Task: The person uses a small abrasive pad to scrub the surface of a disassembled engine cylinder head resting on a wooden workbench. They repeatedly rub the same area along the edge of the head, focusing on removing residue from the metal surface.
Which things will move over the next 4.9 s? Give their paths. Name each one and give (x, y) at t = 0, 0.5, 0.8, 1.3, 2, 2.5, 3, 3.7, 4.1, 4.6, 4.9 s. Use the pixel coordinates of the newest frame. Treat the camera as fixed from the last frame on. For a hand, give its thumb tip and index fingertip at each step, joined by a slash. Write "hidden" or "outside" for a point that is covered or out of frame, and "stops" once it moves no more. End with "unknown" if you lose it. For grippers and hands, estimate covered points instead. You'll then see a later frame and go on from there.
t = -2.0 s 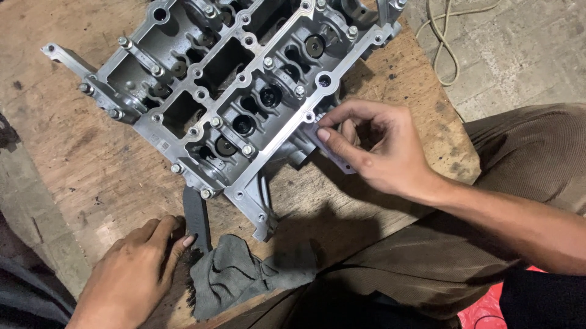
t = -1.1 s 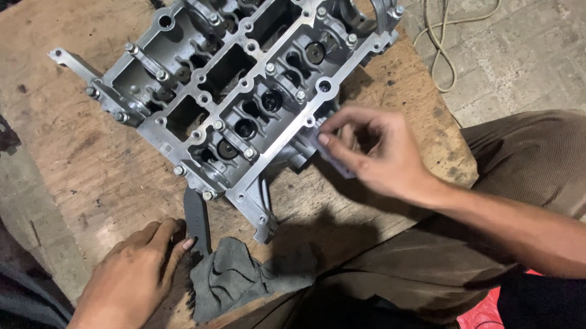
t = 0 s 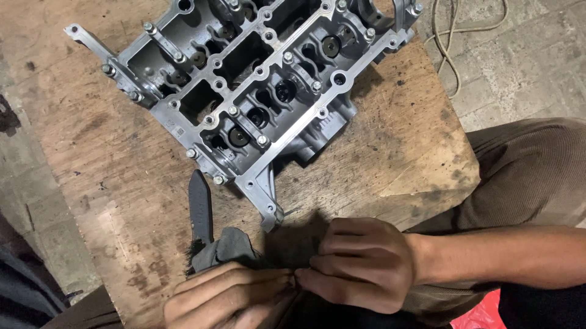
small gray sandpaper piece: (365, 155) (372, 121) (377, 102) (370, 94) (368, 95) (370, 100) (370, 102) (375, 101) (377, 111) (364, 123) (359, 123)
left hand: (278, 291)/(294, 287) (223, 270)/(242, 265) (241, 270)/(249, 261) (236, 277)/(246, 255) (247, 277)/(247, 257) (246, 279)/(248, 257) (241, 279)/(247, 257) stops
right hand: (317, 289)/(300, 276) (360, 154)/(354, 164) (374, 112)/(393, 100) (366, 105)/(384, 91) (366, 104)/(382, 93) (366, 106)/(384, 94) (368, 108)/(387, 93) (381, 102)/(397, 90) (384, 108)/(403, 98) (368, 126)/(374, 137) (363, 131)/(370, 132)

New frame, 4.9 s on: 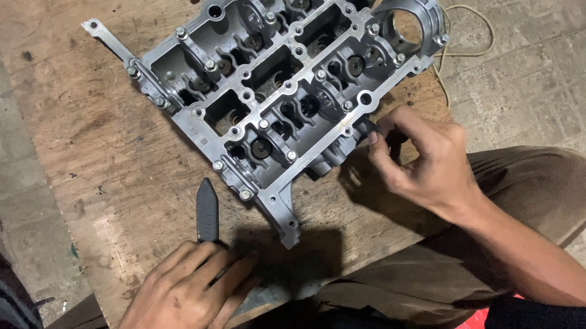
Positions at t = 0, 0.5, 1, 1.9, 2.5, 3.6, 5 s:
small gray sandpaper piece: (370, 128) (369, 126) (367, 126) (365, 134) (445, 74) (438, 73) (434, 64)
left hand: (247, 281)/(255, 257) (249, 280)/(254, 257) (247, 280)/(253, 254) (245, 271)/(242, 267) (255, 269)/(250, 258) (255, 266)/(247, 254) (255, 269)/(240, 265)
right hand: (374, 136)/(380, 137) (372, 132)/(374, 136) (369, 136)/(371, 135) (366, 143)/(369, 138) (448, 78)/(446, 78) (427, 76)/(434, 88) (443, 64)/(442, 75)

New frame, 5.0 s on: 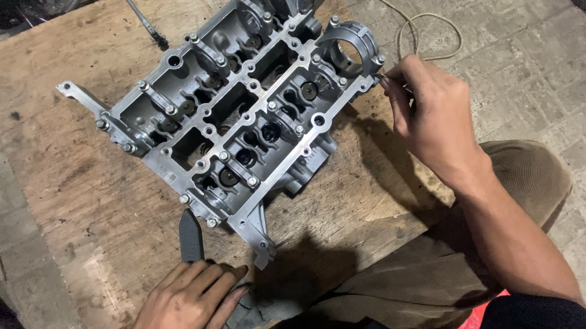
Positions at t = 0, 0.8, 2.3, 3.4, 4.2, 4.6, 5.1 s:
left hand: (245, 289)/(231, 287) (243, 291)/(233, 284) (244, 288)/(238, 277) (244, 289)/(234, 281) (244, 290)/(232, 284) (244, 290)/(234, 285) (243, 290)/(238, 277)
right hand: (392, 78)/(393, 88) (385, 89)/(388, 92) (381, 90)/(384, 95) (391, 86)/(387, 93) (382, 87)/(380, 92) (390, 85)/(382, 88) (388, 79)/(387, 83)

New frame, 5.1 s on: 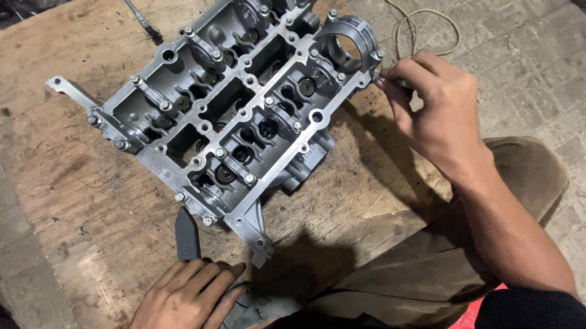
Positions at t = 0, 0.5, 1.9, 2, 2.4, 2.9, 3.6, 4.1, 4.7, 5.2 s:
small gray sandpaper piece: (388, 79) (383, 83) (385, 90) (380, 98) (387, 91) stops
right hand: (387, 75)/(386, 79) (389, 81)/(381, 85) (384, 88)/(381, 94) (378, 98)/(374, 101) (387, 87)/(381, 95) (388, 90)/(382, 96) (382, 92)/(384, 99) stops

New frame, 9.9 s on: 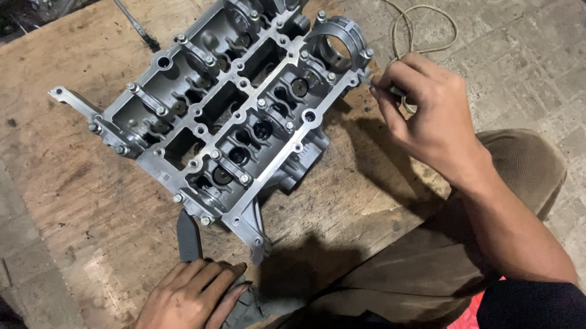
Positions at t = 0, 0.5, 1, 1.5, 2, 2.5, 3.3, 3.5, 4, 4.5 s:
small gray sandpaper piece: (385, 88) (386, 90) (365, 106) (370, 100) (337, 118) (332, 127) (367, 82) (368, 92) (373, 95) (368, 97)
right hand: (380, 86)/(382, 92) (378, 90)/(382, 95) (369, 104)/(365, 110) (369, 96)/(366, 100) (352, 124)/(342, 125) (346, 132)/(341, 134) (371, 83)/(374, 76) (365, 90)/(368, 84) (362, 90)/(365, 88) (360, 91)/(360, 94)

